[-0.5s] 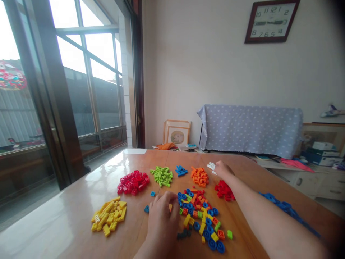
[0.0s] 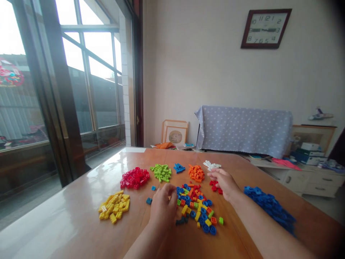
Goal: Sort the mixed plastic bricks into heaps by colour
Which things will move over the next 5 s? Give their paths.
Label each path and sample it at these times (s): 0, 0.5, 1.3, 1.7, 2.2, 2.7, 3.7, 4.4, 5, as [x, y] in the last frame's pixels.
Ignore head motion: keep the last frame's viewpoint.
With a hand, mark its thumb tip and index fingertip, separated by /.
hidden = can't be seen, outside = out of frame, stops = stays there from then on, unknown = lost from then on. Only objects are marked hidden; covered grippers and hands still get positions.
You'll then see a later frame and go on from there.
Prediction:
thin yellow brick: hidden hidden hidden hidden [171, 189] [128, 189] [122, 194] hidden hidden
left hand: [174, 192]/[176, 193] [172, 193]/[174, 190] [180, 208]/[183, 210] [184, 215]/[183, 215] [172, 195]/[169, 192] [135, 190]/[133, 186] [130, 192]/[130, 184] [136, 186]/[137, 183] [170, 198]/[169, 194]
right hand: [213, 173]/[210, 171] [201, 212]/[193, 201] [207, 208]/[197, 202] [205, 208]/[197, 205] [205, 207]/[197, 203] [203, 207]/[198, 205] [203, 207]/[196, 202] [204, 206]/[197, 202] [209, 204]/[201, 204]

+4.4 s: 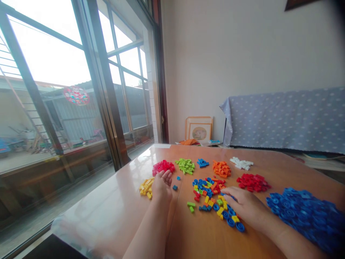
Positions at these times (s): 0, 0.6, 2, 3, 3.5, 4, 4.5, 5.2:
left hand: [164, 173]/[165, 171] [192, 185]/[191, 182] [202, 194]/[207, 195] [206, 189]/[204, 188] [177, 182]/[180, 181] [183, 184]/[187, 182] [178, 178]/[181, 176] [192, 193]/[196, 192]
right hand: [226, 196]/[219, 192] [231, 196]/[224, 195] [219, 196]/[215, 197] [213, 193]/[210, 190] [222, 189]/[217, 185] [223, 189]/[218, 185] [224, 188]/[219, 185] [235, 188]/[229, 187]

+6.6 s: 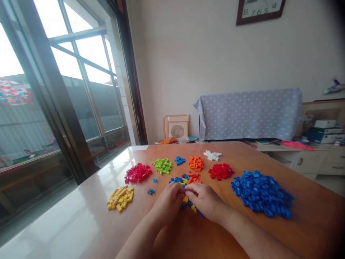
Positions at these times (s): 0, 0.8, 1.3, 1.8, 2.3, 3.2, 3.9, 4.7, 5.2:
small red brick: [185, 187] [214, 170] [218, 170] hidden hidden hidden hidden hidden hidden
small red brick: hidden hidden hidden hidden hidden [183, 187] [203, 175] [214, 172] hidden
left hand: [183, 195]/[184, 197] [179, 186]/[181, 188] [177, 185]/[179, 189] [165, 185]/[168, 182] [172, 198]/[171, 198] [185, 193]/[182, 193] [181, 185]/[179, 185] [175, 182]/[174, 184] [173, 191]/[175, 190]
right hand: [190, 193]/[186, 195] [215, 171]/[215, 172] [220, 171]/[219, 167] [211, 175]/[209, 174] [200, 184]/[199, 188] [189, 195]/[184, 194] [206, 178]/[204, 177] [215, 172]/[215, 176] [199, 196]/[199, 199]

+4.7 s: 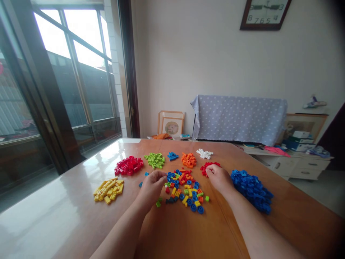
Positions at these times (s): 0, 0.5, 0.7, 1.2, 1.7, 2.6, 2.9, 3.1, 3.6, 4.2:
left hand: [169, 177]/[167, 179] [166, 185]/[167, 184] [166, 187]/[169, 186] [170, 190]/[173, 188] [171, 190]/[174, 189] [138, 174]/[137, 170] [123, 173]/[118, 172] [120, 174]/[113, 172] [147, 174]/[147, 170] [159, 178]/[161, 176]
right hand: [208, 170]/[206, 173] [190, 191]/[190, 195] [185, 199]/[190, 197] [184, 197]/[187, 198] [183, 205]/[186, 199] [183, 192]/[179, 186] [183, 192]/[179, 189] [183, 191]/[180, 188] [190, 184]/[188, 185] [194, 190]/[194, 192]

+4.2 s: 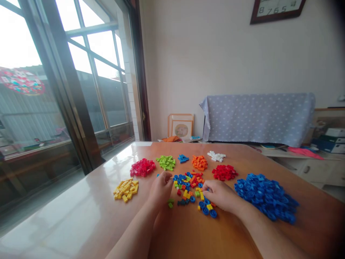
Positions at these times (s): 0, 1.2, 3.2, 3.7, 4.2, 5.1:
left hand: [171, 179]/[173, 178] [175, 182]/[178, 183] [134, 173]/[129, 170] [155, 178]/[157, 174] unknown
right hand: [206, 192]/[206, 194] [204, 197]/[205, 193] [202, 182]/[201, 186] stops

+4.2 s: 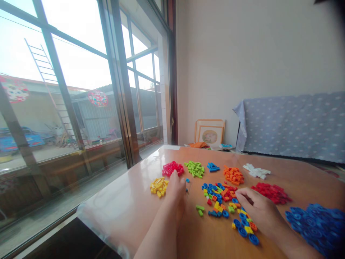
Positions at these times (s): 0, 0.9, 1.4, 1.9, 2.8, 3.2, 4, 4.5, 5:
round blue brick: hidden hidden hidden hidden hidden [242, 202] [316, 202] hidden hidden
right hand: [238, 196]/[237, 199] [239, 196]/[238, 199] [240, 195]/[237, 198] [248, 189]/[245, 190] [249, 204]/[254, 212] [243, 204]/[248, 206] [323, 206]/[322, 208] [297, 194]/[293, 195] [255, 202]/[251, 202]

